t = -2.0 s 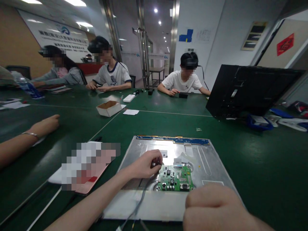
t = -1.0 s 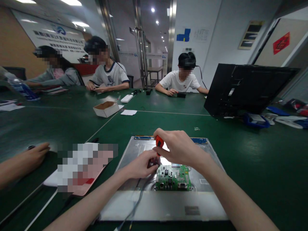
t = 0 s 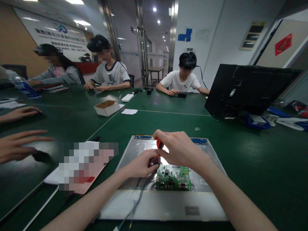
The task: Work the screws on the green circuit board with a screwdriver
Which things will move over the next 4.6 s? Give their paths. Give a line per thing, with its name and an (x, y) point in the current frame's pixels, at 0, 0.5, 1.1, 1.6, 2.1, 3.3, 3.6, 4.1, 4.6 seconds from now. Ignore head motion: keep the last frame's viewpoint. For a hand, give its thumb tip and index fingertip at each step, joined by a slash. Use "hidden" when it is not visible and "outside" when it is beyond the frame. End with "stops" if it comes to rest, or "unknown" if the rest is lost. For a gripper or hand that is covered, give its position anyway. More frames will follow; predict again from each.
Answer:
red and black screwdriver: (160, 146) (162, 149) (162, 148) (162, 149) (161, 149) (162, 148) (162, 147) (162, 146) (165, 143)
right hand: (157, 150)/(157, 142) (154, 152)/(161, 148) (160, 149)/(158, 144) (160, 150)/(155, 143) (159, 151)/(155, 145) (158, 149)/(159, 145) (160, 148)/(159, 144) (158, 148)/(158, 142) (160, 145)/(161, 138)

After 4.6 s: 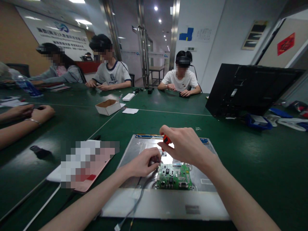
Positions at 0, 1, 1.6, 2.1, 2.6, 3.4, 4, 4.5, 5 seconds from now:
red and black screwdriver: (166, 142) (168, 140) (172, 141) (169, 156) (172, 162) (170, 159) (170, 161) (168, 162) (163, 167)
left hand: (157, 165)/(160, 164) (157, 156)/(162, 156) (161, 162)/(161, 163) (160, 190)/(161, 187) (159, 189)/(161, 186) (158, 186)/(161, 186) (158, 187)/(160, 185) (158, 189)/(160, 189) (158, 191)/(159, 190)
right hand: (161, 144)/(162, 137) (163, 142)/(164, 136) (165, 145)/(167, 138) (162, 161)/(163, 152) (164, 169)/(164, 158) (164, 167)/(162, 157) (163, 170)/(163, 160) (161, 170)/(159, 160) (157, 176)/(156, 166)

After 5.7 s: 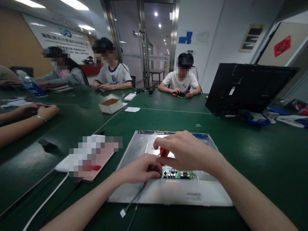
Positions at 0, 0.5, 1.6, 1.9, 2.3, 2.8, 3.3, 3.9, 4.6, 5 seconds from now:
right hand: (159, 160)/(157, 153) (162, 162)/(159, 154) (164, 160)/(159, 154) (163, 158)/(160, 154) (167, 163)/(160, 155) (163, 162)/(160, 155) (159, 163)/(166, 159) (164, 159)/(165, 155) (169, 158)/(163, 154) (168, 162)/(164, 156)

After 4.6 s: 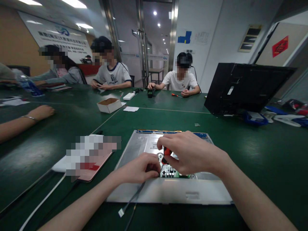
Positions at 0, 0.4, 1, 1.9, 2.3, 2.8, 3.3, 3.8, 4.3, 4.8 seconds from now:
right hand: (168, 158)/(161, 153) (167, 161)/(163, 156) (168, 162)/(160, 156) (165, 162)/(158, 155) (162, 162)/(159, 155) (162, 162)/(158, 155) (160, 161)/(157, 153) (160, 159)/(159, 155) (160, 159)/(158, 153) (160, 156)/(160, 152)

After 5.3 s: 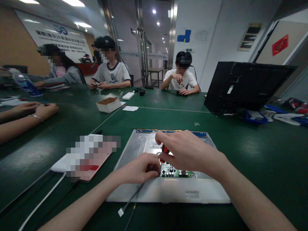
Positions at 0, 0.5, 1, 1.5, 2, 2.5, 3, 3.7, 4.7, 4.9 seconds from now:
right hand: (161, 154)/(160, 147) (162, 155)/(158, 148) (163, 156)/(156, 152) (163, 158)/(157, 153) (163, 161)/(157, 154) (161, 159)/(154, 153) (163, 159)/(156, 153) (163, 158)/(154, 151) (160, 159)/(161, 153) (165, 161)/(157, 154)

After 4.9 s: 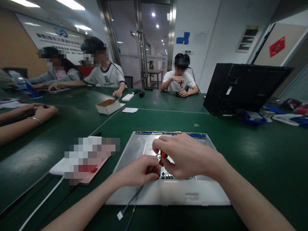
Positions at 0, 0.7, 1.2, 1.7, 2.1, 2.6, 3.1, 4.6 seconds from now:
right hand: (164, 163)/(157, 156) (160, 160)/(158, 154) (158, 159)/(160, 156) (157, 157)/(162, 157) (159, 163)/(158, 158) (159, 161)/(157, 155) (156, 160)/(161, 157) (157, 157)/(162, 155)

